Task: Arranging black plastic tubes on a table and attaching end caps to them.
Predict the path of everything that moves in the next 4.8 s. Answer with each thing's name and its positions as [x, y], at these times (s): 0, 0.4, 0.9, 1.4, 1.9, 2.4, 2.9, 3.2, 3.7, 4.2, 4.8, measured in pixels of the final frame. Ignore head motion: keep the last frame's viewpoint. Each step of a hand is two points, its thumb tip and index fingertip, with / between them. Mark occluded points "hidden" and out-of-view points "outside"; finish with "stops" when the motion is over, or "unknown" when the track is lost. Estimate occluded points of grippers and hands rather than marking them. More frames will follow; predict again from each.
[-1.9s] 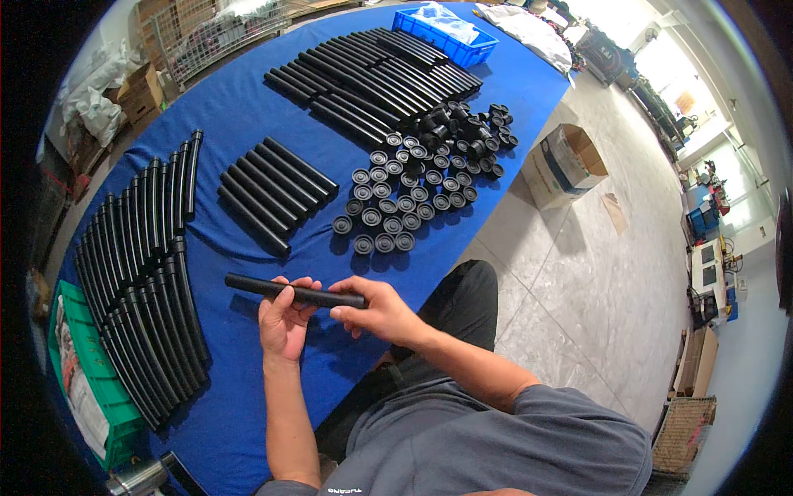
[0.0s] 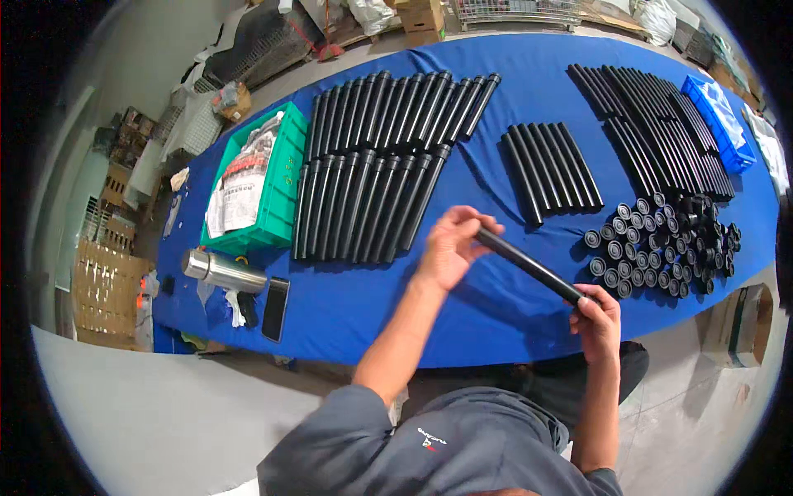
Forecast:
black plastic tube with end cap: [530, 265] [519, 282] [501, 103] [492, 99] [493, 96] [499, 104] stops
black plastic tube: [523, 180] [523, 180] [523, 180] [523, 180] [523, 180] [505, 188] [496, 233] [500, 251] [499, 253] [501, 249] [478, 294]
round black end cap: [592, 239] [592, 239] [592, 239] [592, 239] [592, 239] [592, 239] [592, 239] [592, 239] [575, 261] [557, 283] [576, 292]
left hand: [490, 232]/[490, 219] [481, 283]/[494, 261] [499, 114]/[490, 99] [496, 106]/[494, 97] [495, 108]/[487, 94] [512, 181]/[488, 153] [507, 226]/[500, 206] [507, 245]/[508, 230] [509, 247]/[511, 232] [504, 242]/[506, 227] [480, 271]/[471, 259]
right hand: [580, 298]/[574, 286] [557, 299]/[557, 271] [549, 297]/[555, 286] [549, 304]/[554, 294] unknown

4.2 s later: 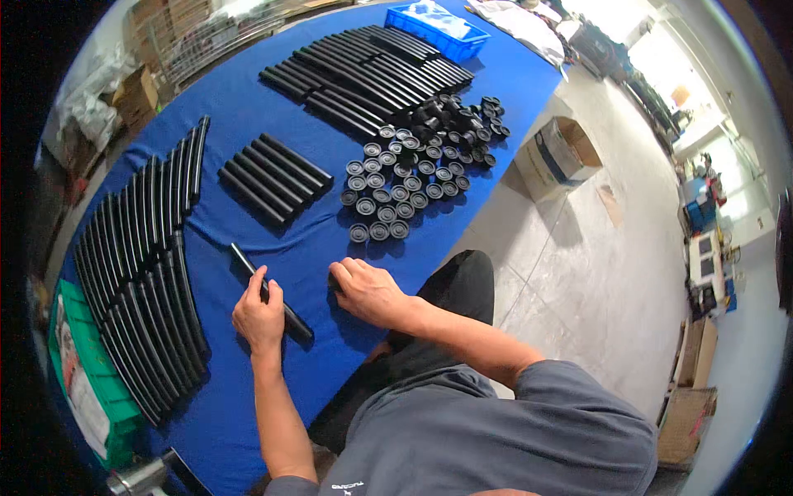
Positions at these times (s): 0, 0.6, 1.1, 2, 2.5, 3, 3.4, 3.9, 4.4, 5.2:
black plastic tube: [271, 293] [279, 348] [303, 378] [305, 370] [260, 378] [296, 366] [308, 370] [291, 376] [280, 377] [303, 372]
left hand: [270, 283]/[263, 269] [267, 326]/[255, 322] [301, 392]/[268, 366] [305, 396]/[290, 379] [252, 386]/[244, 366] [286, 375]/[271, 378] [305, 388]/[291, 372] [297, 399]/[275, 376] [280, 395]/[269, 381] [299, 385]/[287, 363]
right hand: [340, 292]/[335, 268] [326, 367]/[300, 332] [318, 382]/[301, 363] [320, 375]/[304, 360] [322, 390]/[291, 350] [320, 368]/[307, 351] [324, 375]/[301, 354] [309, 380]/[289, 359] [300, 387]/[277, 369] [316, 376]/[310, 358]

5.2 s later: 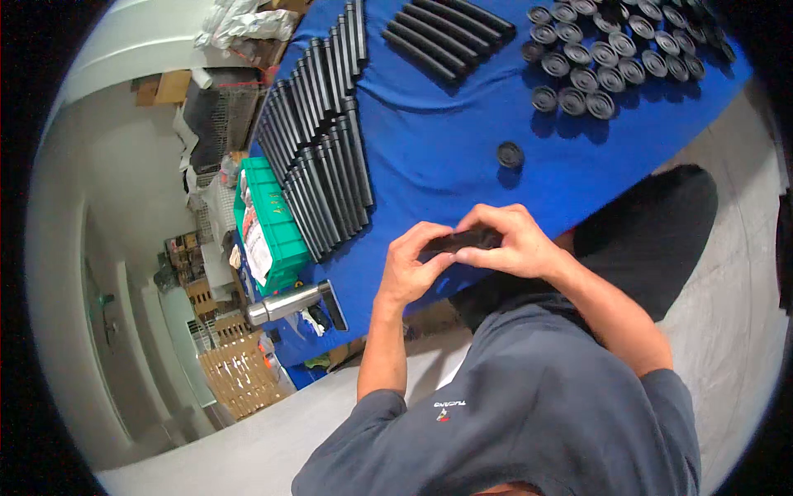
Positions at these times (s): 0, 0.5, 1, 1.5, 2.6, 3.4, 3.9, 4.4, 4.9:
black plastic tube: [456, 243] [428, 187] [436, 126] [446, 139] [465, 136] [471, 134] [478, 144] [479, 153] [471, 153]
round black end cap: [509, 155] [509, 155] [521, 151] [531, 148] [541, 153] [549, 153] [549, 164] [549, 180] hidden
left hand: [454, 253]/[448, 228] [459, 198]/[469, 177] [453, 125]/[463, 113] [472, 137]/[474, 122] [488, 135]/[493, 127] [467, 132]/[463, 112] [475, 140]/[471, 130] [473, 150]/[469, 133] [471, 147]/[467, 135]
right hand: [464, 254]/[469, 231] [481, 214]/[480, 193] [538, 173]/[529, 139] [536, 158]/[544, 126] [539, 161]/[538, 134] [546, 172]/[555, 122] [535, 169]/[539, 144] [533, 187]/[536, 162] [529, 185]/[523, 156]

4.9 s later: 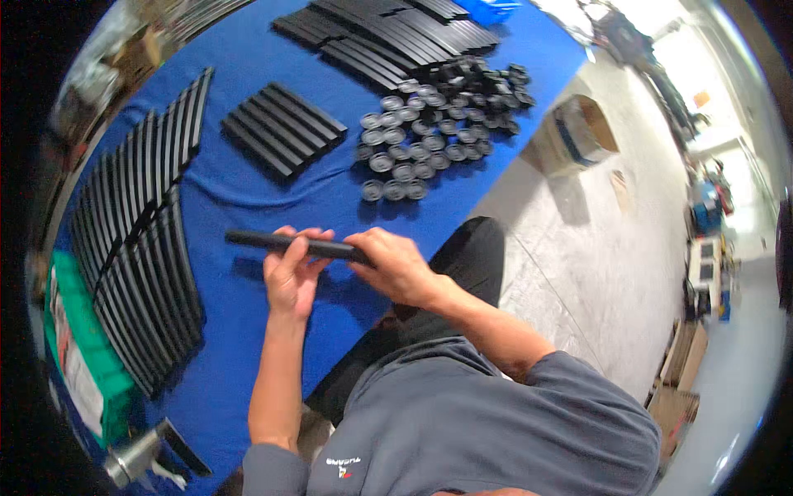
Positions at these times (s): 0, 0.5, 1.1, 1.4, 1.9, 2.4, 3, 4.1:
black plastic tube: [301, 246] [306, 240] [309, 244] [319, 238] [319, 236] stops
left hand: [301, 239]/[294, 229] [300, 237]/[297, 227] [304, 240]/[303, 227] [315, 232]/[315, 222] [326, 231]/[319, 223] stops
right hand: [356, 266]/[351, 241] [356, 264]/[352, 238] [361, 273]/[352, 246] [369, 260]/[366, 237] [376, 257]/[371, 239] [379, 259]/[374, 243] [387, 253]/[378, 239] [386, 254]/[379, 233]

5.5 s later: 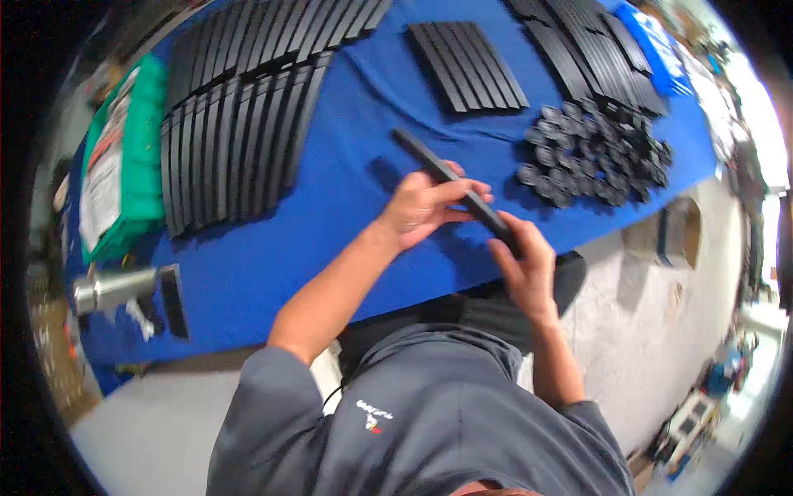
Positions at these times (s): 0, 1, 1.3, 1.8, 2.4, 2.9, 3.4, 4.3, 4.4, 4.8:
black plastic tube: [457, 187] [459, 191] [459, 191] [457, 194] [456, 194] [465, 194] [450, 192] [453, 201] [448, 208] [306, 39]
left hand: [459, 185]/[460, 171] [437, 180]/[443, 171] [439, 181]/[446, 171] [439, 182]/[445, 171] [438, 184]/[446, 171] [435, 184]/[444, 171] [437, 193]/[443, 173] [442, 202]/[452, 168] [444, 230]/[463, 203] [310, 55]/[296, 40]
right hand: [491, 242]/[499, 217] [479, 238]/[491, 207] [478, 235]/[486, 216] [476, 242]/[478, 218] [480, 237]/[479, 218] [483, 239]/[495, 210] [487, 233]/[473, 229] [510, 240]/[501, 225] [503, 241]/[492, 224] [460, 229]/[468, 195]

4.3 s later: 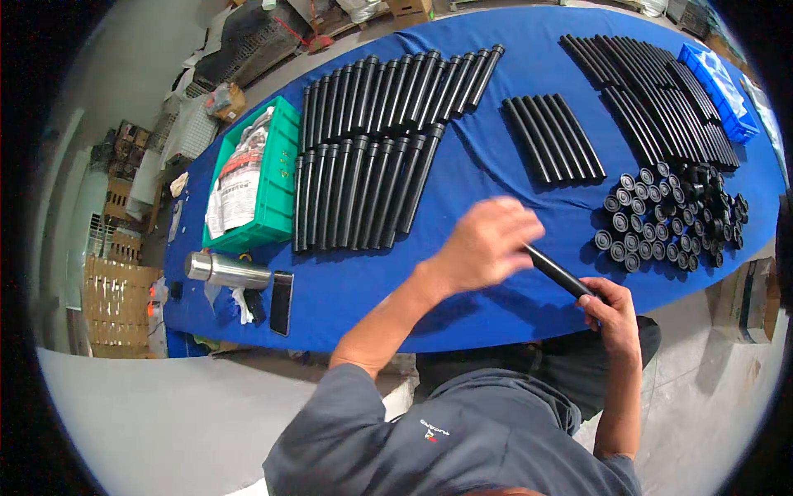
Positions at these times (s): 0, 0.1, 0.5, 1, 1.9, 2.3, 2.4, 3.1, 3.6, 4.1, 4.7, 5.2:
black plastic tube: [535, 259] [528, 264] [421, 115] [381, 84] [365, 97] [380, 91] [380, 91] [380, 91] [380, 91] hidden hidden hidden
black plastic tube: [529, 140] [529, 140] [529, 140] [529, 140] [529, 140] [529, 140] [529, 140] [497, 180] [501, 274] [525, 294] [515, 301] [521, 303]
left hand: [524, 258]/[534, 229] [525, 284]/[542, 261] [425, 125]/[413, 111] [384, 85]/[372, 85] [377, 87]/[369, 80] [470, 95]/[460, 76] [514, 136]/[513, 105] [504, 171]/[496, 157] [494, 258]/[485, 248] [487, 295]/[492, 269] [481, 308]/[479, 281] [489, 307]/[490, 290]
right hand: [582, 299]/[577, 285] [575, 299]/[569, 284] [541, 286]/[552, 256] [549, 286]/[553, 275] [553, 285]/[556, 277] [547, 282]/[551, 272] [546, 281]/[551, 272] [546, 276]/[550, 268] [518, 301]/[526, 260] [524, 309]/[527, 278] [526, 317]/[526, 291] [526, 318]/[525, 294]

